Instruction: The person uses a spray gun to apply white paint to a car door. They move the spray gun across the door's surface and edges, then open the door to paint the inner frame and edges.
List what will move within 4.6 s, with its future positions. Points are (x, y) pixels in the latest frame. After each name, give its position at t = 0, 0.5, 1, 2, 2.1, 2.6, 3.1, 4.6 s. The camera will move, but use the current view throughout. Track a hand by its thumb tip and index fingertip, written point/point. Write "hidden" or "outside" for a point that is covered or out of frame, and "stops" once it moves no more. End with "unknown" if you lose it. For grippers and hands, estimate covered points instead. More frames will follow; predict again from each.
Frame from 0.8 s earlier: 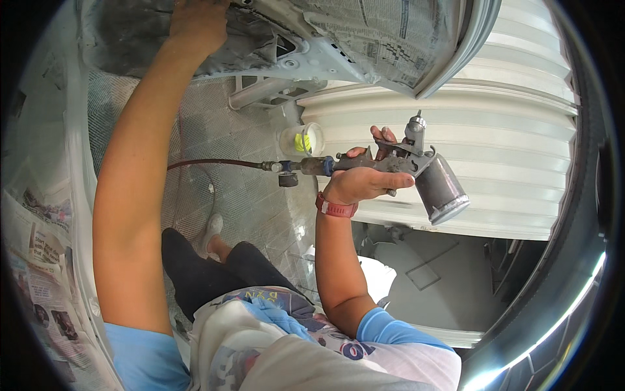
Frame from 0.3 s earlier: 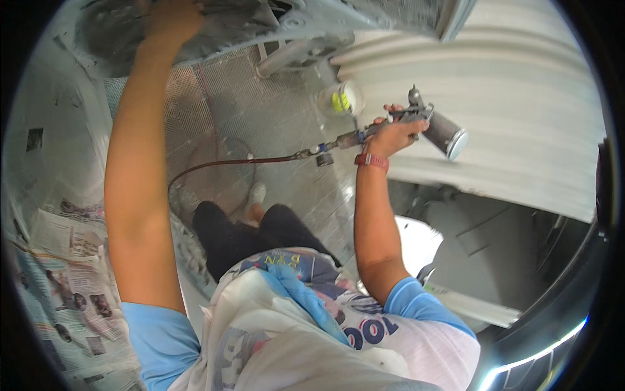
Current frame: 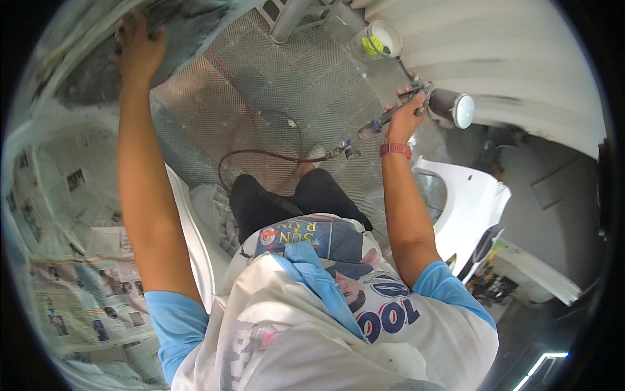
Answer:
metal paint spray gun: (424, 101) (427, 109) (389, 59) (349, 63) (347, 62) (353, 52) (353, 52) hidden
white car door with masked window: (132, 41) outside outside (96, 47) (76, 49) outside outside (131, 315)
left hand: (156, 28)/(133, 10) (151, 33)/(116, 26) (175, 29)/(118, 36) (83, 31)/(66, 18) unknown
right hand: (421, 92)/(415, 89) (409, 110)/(426, 103) (382, 70)/(381, 54) (345, 70)/(347, 69) (346, 71)/(349, 70) (357, 77)/(362, 71) (345, 63)/(336, 35) (296, 94)/(292, 85)

